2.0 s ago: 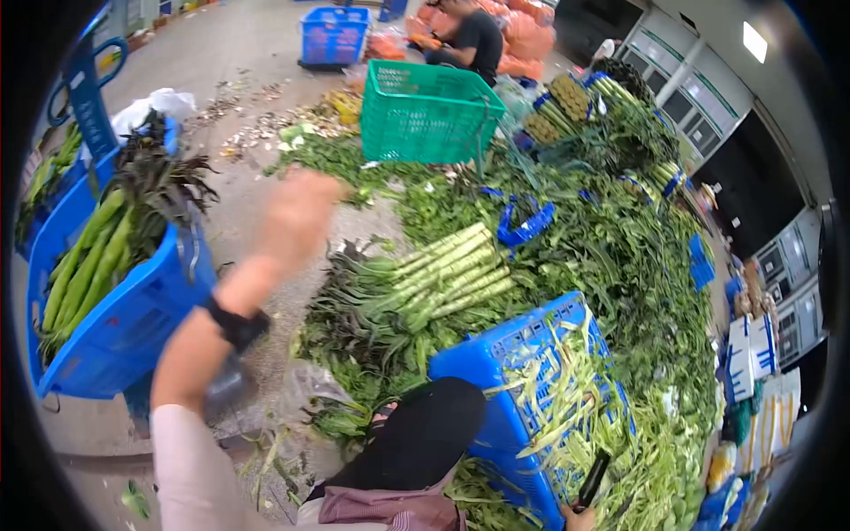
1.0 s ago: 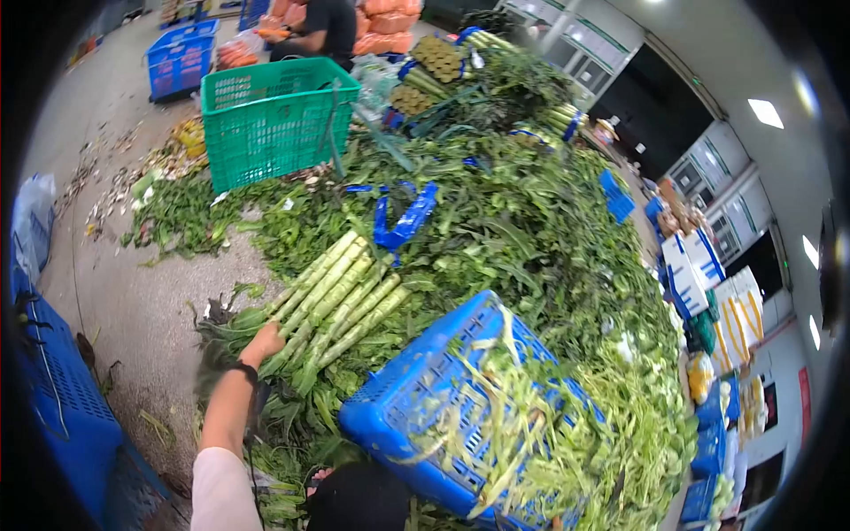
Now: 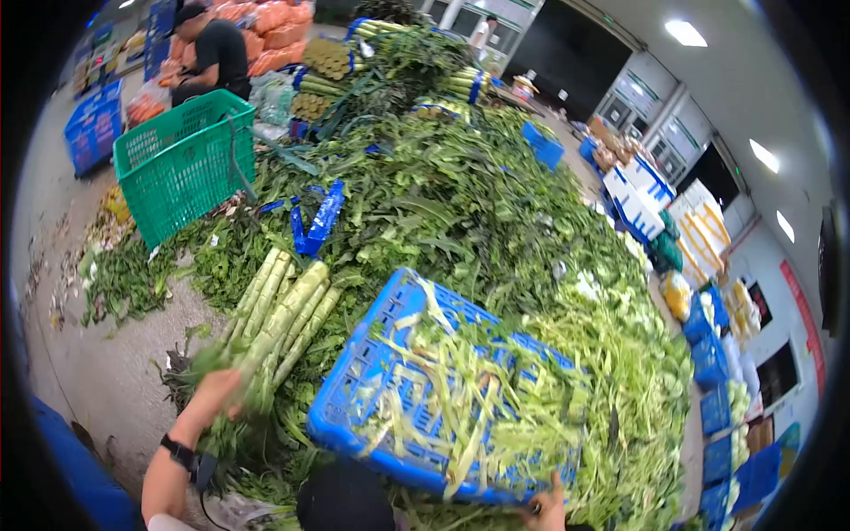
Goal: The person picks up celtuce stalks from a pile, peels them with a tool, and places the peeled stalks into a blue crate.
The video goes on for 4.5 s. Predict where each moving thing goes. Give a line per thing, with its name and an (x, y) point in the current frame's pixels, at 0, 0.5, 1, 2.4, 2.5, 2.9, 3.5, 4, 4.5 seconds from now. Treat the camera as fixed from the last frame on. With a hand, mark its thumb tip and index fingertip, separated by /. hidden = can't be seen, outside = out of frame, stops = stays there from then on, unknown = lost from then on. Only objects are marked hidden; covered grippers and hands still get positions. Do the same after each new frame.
black peeling knife: (535, 506) (589, 502) (548, 483) (547, 487) (608, 476) (575, 477) (594, 478) (571, 484) (570, 482)
leafy celtuce stalk: (266, 339) outside (503, 526) (512, 526) stops
left hand: (243, 375)/(250, 382) outside outside outside outside outside outside outside outside
right hand: (529, 504)/(537, 496) (580, 520)/(595, 499) (559, 520)/(565, 504) (554, 525)/(557, 512) (588, 505)/(596, 494) (564, 516)/(574, 500) (580, 514)/(590, 501) (566, 524)/(576, 510) (577, 513)/(588, 498)

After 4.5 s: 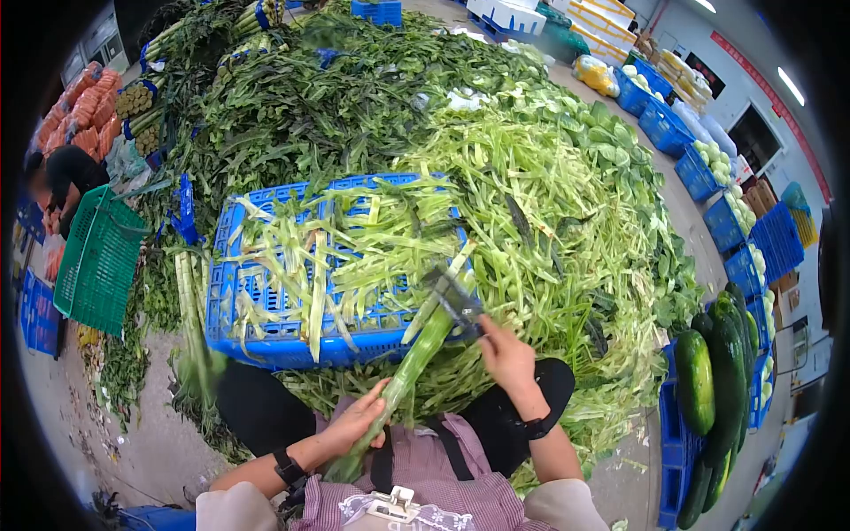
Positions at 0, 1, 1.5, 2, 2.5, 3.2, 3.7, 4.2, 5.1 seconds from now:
black peeling knife: (454, 300) (382, 386) (377, 394) (382, 386) (425, 338) (461, 293) (497, 295) (519, 306) (415, 308)
leafy celtuce stalk: (405, 377) (407, 369) (403, 372) (402, 369) (392, 371) (388, 378) (300, 329) (360, 242) (396, 352)
left hand: (382, 398)/(391, 387) (376, 399)/(390, 409) (372, 396)/(389, 396) (366, 394)/(386, 414) (354, 394)/(374, 411) (354, 394)/(386, 416) (294, 320)/(327, 324) (297, 247)/(306, 223) (386, 391)/(397, 379)
right hand: (489, 334)/(493, 312) (441, 389)/(430, 372) (444, 386)/(435, 373) (441, 392)/(433, 376) (463, 369)/(462, 353) (476, 333)/(486, 331) (501, 331)/(511, 328) (519, 343)/(533, 327) (441, 356)/(436, 332)

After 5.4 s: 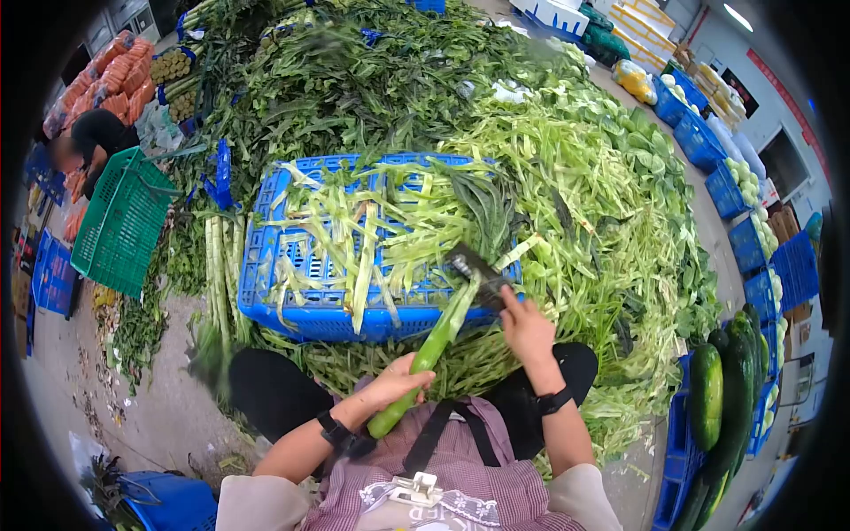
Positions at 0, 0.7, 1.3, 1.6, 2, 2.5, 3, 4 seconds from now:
black peeling knife: (479, 276) (424, 332) (474, 283) (418, 343) (463, 287) (500, 269) (488, 257) (427, 334)
leafy celtuce stalk: (446, 328) (456, 316) (458, 324) (462, 318) (450, 314) (451, 309) (451, 317) (454, 316)
left hand: (434, 373)/(433, 366) (431, 375)/(433, 374) (423, 369)/(433, 370) (432, 374)/(438, 373) (441, 374)/(440, 362) (431, 373)/(434, 352) stops
right hand: (503, 317)/(502, 293) (476, 349)/(468, 327) (500, 319)/(497, 298) (473, 357)/(463, 337) (490, 330)/(490, 305) (505, 300)/(506, 277) (511, 296)/(508, 273) (482, 351)/(472, 330)

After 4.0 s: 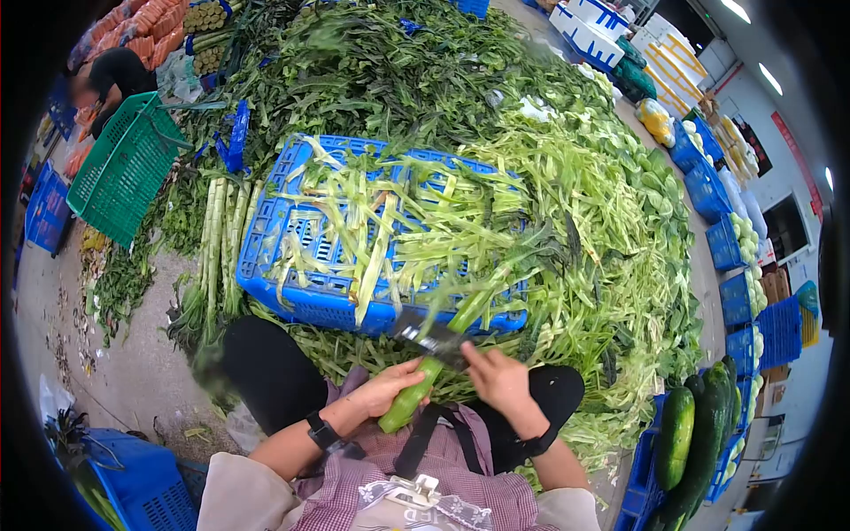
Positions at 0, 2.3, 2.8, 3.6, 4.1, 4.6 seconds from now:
black peeling knife: (430, 337) (497, 326) (475, 327) (437, 328) (580, 311) (442, 323)
leafy celtuce stalk: hidden (230, 259) (230, 259) (170, 267) (372, 288) (425, 351)
left hand: (424, 375)/(432, 359) (84, 431)/(70, 414) unknown
right hand: (481, 361)/(476, 339) (488, 340)/(497, 316) unknown

